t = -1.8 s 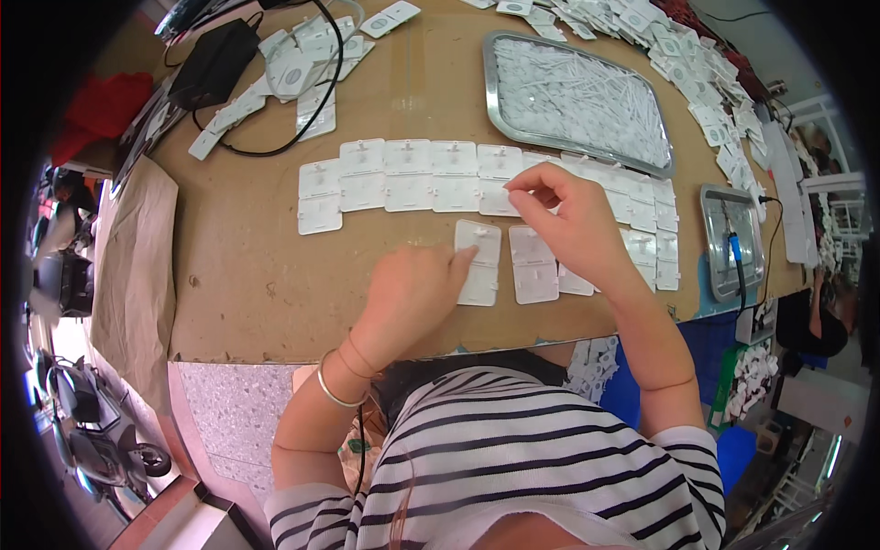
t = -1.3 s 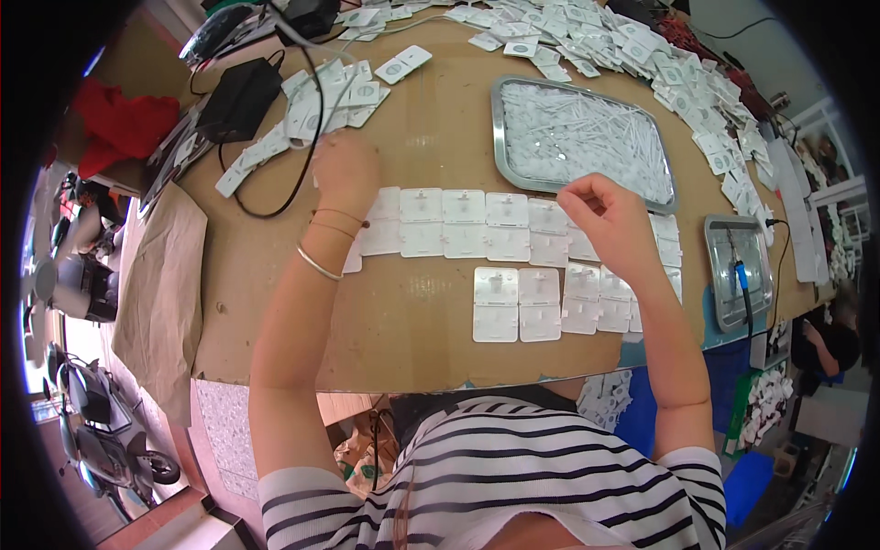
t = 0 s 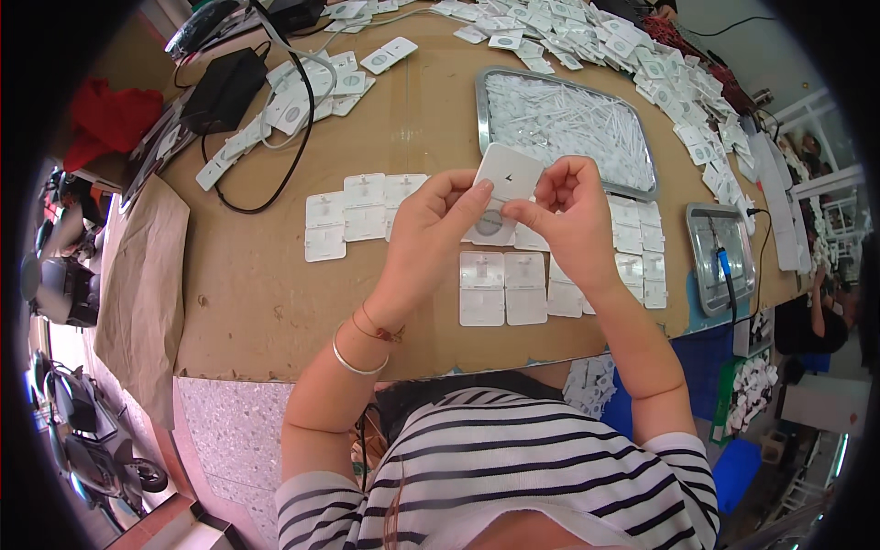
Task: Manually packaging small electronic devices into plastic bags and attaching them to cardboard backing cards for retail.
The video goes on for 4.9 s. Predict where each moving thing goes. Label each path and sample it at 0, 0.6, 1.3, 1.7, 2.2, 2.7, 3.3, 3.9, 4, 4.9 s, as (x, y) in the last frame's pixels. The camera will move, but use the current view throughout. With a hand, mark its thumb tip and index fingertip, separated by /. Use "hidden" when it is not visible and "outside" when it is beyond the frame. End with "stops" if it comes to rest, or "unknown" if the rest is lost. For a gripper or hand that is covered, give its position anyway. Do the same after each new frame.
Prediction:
white plastic charger plate: (500, 192) (432, 150) (446, 174) (473, 195) (484, 201) (436, 285) (431, 302) stops
white plastic charger plate: (389, 55) (389, 55) (389, 55) (389, 55) (389, 55) (389, 55) (385, 58) (521, 173) (522, 181) (510, 195)
left hand: (487, 191)/(490, 183) (414, 150)/(425, 150) (452, 177)/(475, 177) (474, 205)/(510, 208) (477, 216)/(473, 227) (412, 275)/(381, 299) (395, 66)/(377, 48) (503, 175)/(499, 159) (511, 188)/(504, 166) (487, 191)/(487, 188)
right hand: (511, 199)/(530, 191) (530, 129)/(530, 122) (512, 138)/(505, 134) (496, 182)/(496, 176) (493, 194)/(511, 173) (626, 104)/(630, 95) (621, 93)/(620, 88) (541, 194)/(541, 180) (536, 202)/(539, 189) (520, 210)/(523, 212)

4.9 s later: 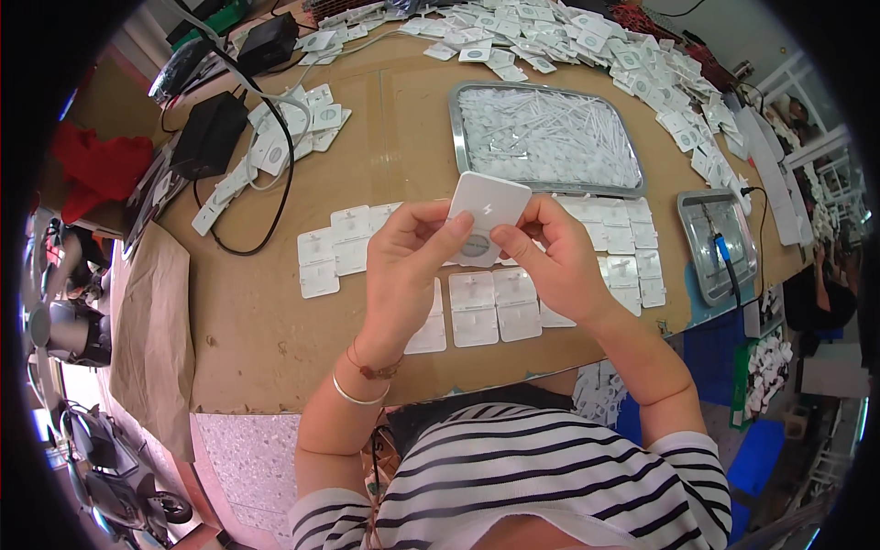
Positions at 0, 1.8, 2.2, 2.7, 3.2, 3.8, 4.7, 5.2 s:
white plastic charger plate: (484, 219) (441, 214) (453, 206) (455, 204) (458, 200) (483, 265) (363, 315) (363, 315)
left hand: (462, 217)/(464, 212) (435, 193)/(481, 200) (479, 220)/(481, 224) (479, 220)/(479, 222) (475, 218)/(472, 214) (498, 282)/(493, 270) (282, 132)/(259, 155) (229, 133)/(237, 137)
right hand: (499, 230)/(504, 231) (507, 200)/(485, 184) (492, 203)/(500, 175) (482, 200)/(503, 167) (486, 204)/(495, 158) (488, 269)/(479, 243) (497, 266)/(489, 217) (507, 131)/(509, 123)

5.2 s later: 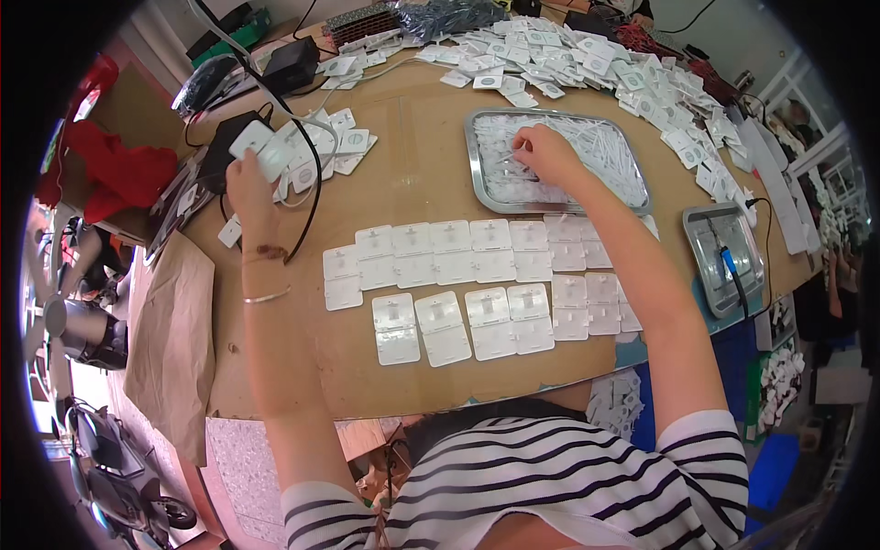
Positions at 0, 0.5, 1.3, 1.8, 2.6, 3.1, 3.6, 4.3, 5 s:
white plastic charger plate: (260, 150) (481, 233) (483, 249) (455, 234) (473, 240) (476, 247) (491, 260) (538, 407) (537, 391)
left hand: (257, 151)/(263, 156) (477, 240)/(471, 221) (480, 256)/(478, 247) (432, 225)/(450, 233) (441, 225)/(495, 248) (436, 225)/(498, 259) (456, 236)/(507, 298) (538, 413)/(537, 419) (533, 395)/(532, 410)
right hand: (521, 155)/(522, 147) (520, 217)/(517, 203) (496, 259)/(505, 265) (517, 169)/(522, 165) (507, 235)/(505, 229) (493, 237)/(501, 231) (509, 249)/(521, 232) (557, 417)/(550, 378) (543, 388)/(563, 362)

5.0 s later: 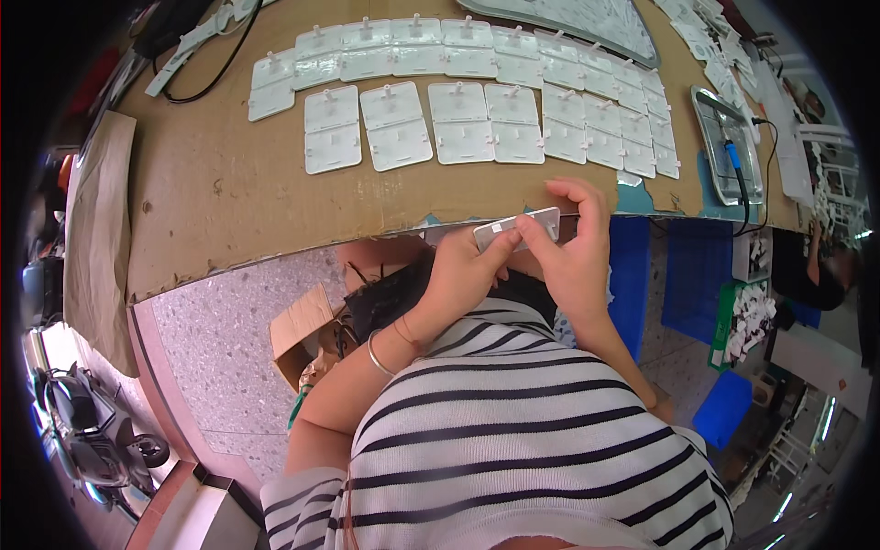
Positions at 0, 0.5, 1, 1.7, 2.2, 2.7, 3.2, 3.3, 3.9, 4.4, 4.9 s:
white plastic charger plate: (518, 230) (267, 160) (295, 151) stops
white plastic charger plate: (165, 76) (165, 76) (176, 68) outside (433, 3) outside (462, 3) (467, 8) (471, 10) outside outside
left hand: (513, 233)/(509, 255) (269, 172)/(249, 176) (193, 59)/(170, 63) outside (431, 15)/(427, 11) (468, 18)/(464, 10) outside/(458, 14) (442, 1)/(458, 16) (451, 15)/(457, 21) outside outside/(440, 11)
right hand: (528, 222)/(555, 190) (524, 187)/(510, 174) (543, 149)/(541, 149) (538, 8)/(537, 4) outside (500, 23)/(503, 6) (487, 12)/(497, 21) (488, 19)/(485, 38) (495, 19)/(500, 40) outside (571, 11)/outside

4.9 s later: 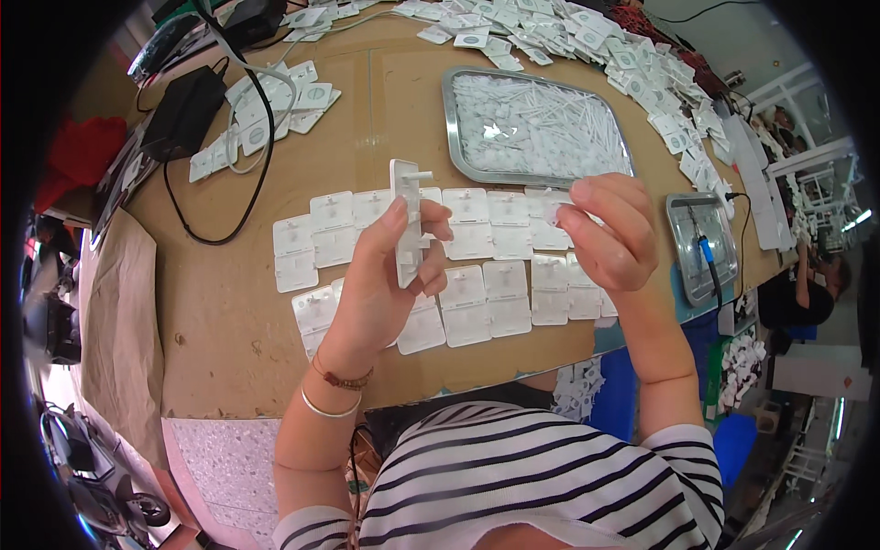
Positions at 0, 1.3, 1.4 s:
white plastic charger plate: (407, 221) (478, 235) (479, 237)
left hand: (394, 202)/(442, 217) (448, 218)/(496, 257) (452, 222)/(497, 259)
right hand: (558, 204)/(571, 210) (489, 217)/(504, 195) (490, 218)/(507, 195)

